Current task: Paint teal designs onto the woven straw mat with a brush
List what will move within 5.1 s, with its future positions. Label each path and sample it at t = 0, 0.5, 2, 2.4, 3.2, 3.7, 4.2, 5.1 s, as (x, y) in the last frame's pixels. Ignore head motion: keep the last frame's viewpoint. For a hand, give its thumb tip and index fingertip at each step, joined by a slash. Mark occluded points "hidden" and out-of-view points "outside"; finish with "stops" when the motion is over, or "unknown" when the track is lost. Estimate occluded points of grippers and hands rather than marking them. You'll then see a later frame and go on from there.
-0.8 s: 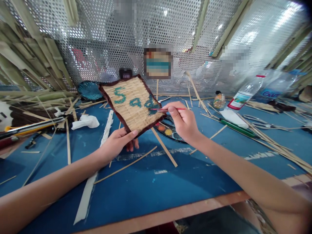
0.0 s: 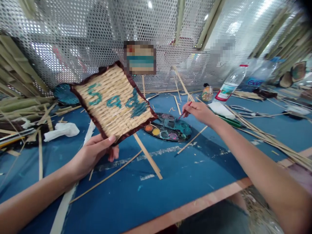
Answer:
woven straw fan with teal lettering: (115, 104) (115, 107) (114, 112) (115, 113) (114, 111) (115, 109) (113, 108) (115, 113)
thin red paintbrush: (185, 110) (185, 111) (150, 118) (155, 108) (159, 102) (194, 109) (186, 114) (145, 100)
left hand: (116, 138)/(115, 148) (120, 141)/(118, 156) (122, 140)/(119, 153) (121, 140)/(119, 153) (121, 139)/(119, 153) (120, 139)/(118, 154) stops
right hand: (184, 106)/(185, 113) (182, 108)/(183, 115) (154, 114)/(147, 116) (156, 108)/(151, 110) (168, 94)/(161, 99) (191, 106)/(193, 113) (184, 106)/(188, 115) (145, 95)/(143, 102)

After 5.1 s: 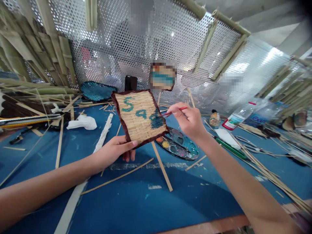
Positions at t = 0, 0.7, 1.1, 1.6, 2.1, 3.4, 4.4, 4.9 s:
thin red paintbrush: (172, 112) (168, 117) (187, 102) (205, 137) (199, 134) (165, 102) (229, 90) (198, 133)
right hand: (174, 109)/(168, 114) (169, 112)/(164, 117) (193, 94)/(185, 102) (206, 132)/(202, 140) (195, 130)/(194, 137) (160, 97)/(159, 106) (235, 80)/(221, 90) (195, 127)/(195, 135)

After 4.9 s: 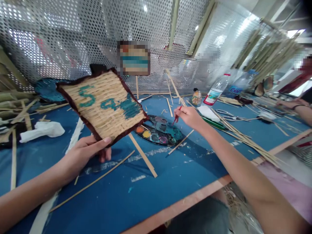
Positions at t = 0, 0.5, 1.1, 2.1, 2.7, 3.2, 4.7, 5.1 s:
woven straw fan with teal lettering: (104, 108) (103, 107) (107, 110) (106, 115) (105, 114) (106, 111) stops
thin red paintbrush: (177, 116) (180, 117) (178, 103) (135, 109) (133, 113) (197, 80) (175, 86) (121, 92)
right hand: (173, 110)/(175, 119) (176, 112)/(179, 120) (175, 96)/(173, 105) (134, 114)/(129, 113) (135, 115)/(130, 115) (194, 73)/(186, 87) (180, 68)/(172, 85) (114, 81)/(121, 96)

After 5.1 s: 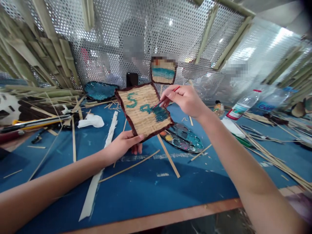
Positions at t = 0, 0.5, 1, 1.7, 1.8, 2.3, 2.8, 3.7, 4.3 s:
woven straw fan with teal lettering: (145, 111) (144, 112) (144, 112) (144, 113) (144, 113) (142, 106) (141, 105) (143, 111) (140, 110)
thin red paintbrush: (165, 98) (163, 99) (163, 98) (160, 99) (164, 97) (213, 117) (203, 126) (177, 114) (144, 101)
right hand: (164, 90)/(162, 101) (164, 90)/(162, 101) (163, 88)/(162, 100) (160, 92)/(158, 102) (162, 89)/(161, 100) (215, 113)/(211, 119) (200, 122)/(197, 129) unknown

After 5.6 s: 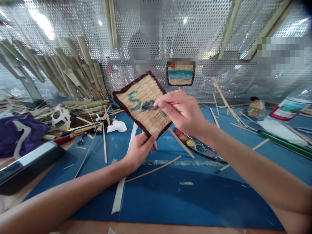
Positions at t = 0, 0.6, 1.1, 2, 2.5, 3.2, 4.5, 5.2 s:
woven straw fan with teal lettering: (145, 106) (144, 102) (143, 102) (141, 103) (142, 100) (170, 117) (173, 119) (174, 123)
thin red paintbrush: (161, 105) (156, 111) (165, 105) (163, 114) (168, 107) (245, 137) (225, 134) (175, 109)
left hand: (157, 134)/(156, 147) (157, 135)/(156, 148) (157, 135)/(157, 149) (157, 136)/(157, 150) (157, 135)/(157, 149) (166, 145)/(156, 156) (168, 145)/(159, 159) (169, 147)/(168, 157)
right hand: (163, 101)/(158, 106) (162, 106)/(155, 109) (165, 105)/(157, 110) (161, 112)/(155, 113) (172, 99)/(165, 103) (240, 133)/(236, 143) (221, 132)/(218, 140) (177, 104)/(172, 111)

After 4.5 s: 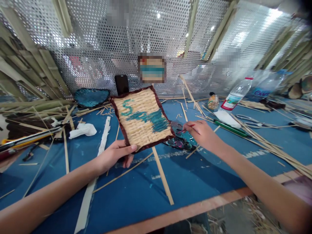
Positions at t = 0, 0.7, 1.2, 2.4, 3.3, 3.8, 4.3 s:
woven straw fan with teal lettering: (142, 118) (143, 123) (146, 124) (147, 127) (148, 128) (149, 130) (149, 132)
thin red paintbrush: (189, 127) (139, 110) (144, 110) (142, 116) (142, 118) (143, 116) (143, 115)
left hand: (138, 146)/(130, 161) (139, 147)/(139, 158) (139, 147)/(139, 158) (139, 149)/(137, 164) (138, 149)/(134, 165) stops
right hand: (185, 126)/(184, 133) (139, 104)/(136, 112) (142, 110)/(140, 115) (141, 115)/(140, 120) (140, 118)/(139, 122) (140, 116)/(140, 121) (141, 114)/(140, 119)

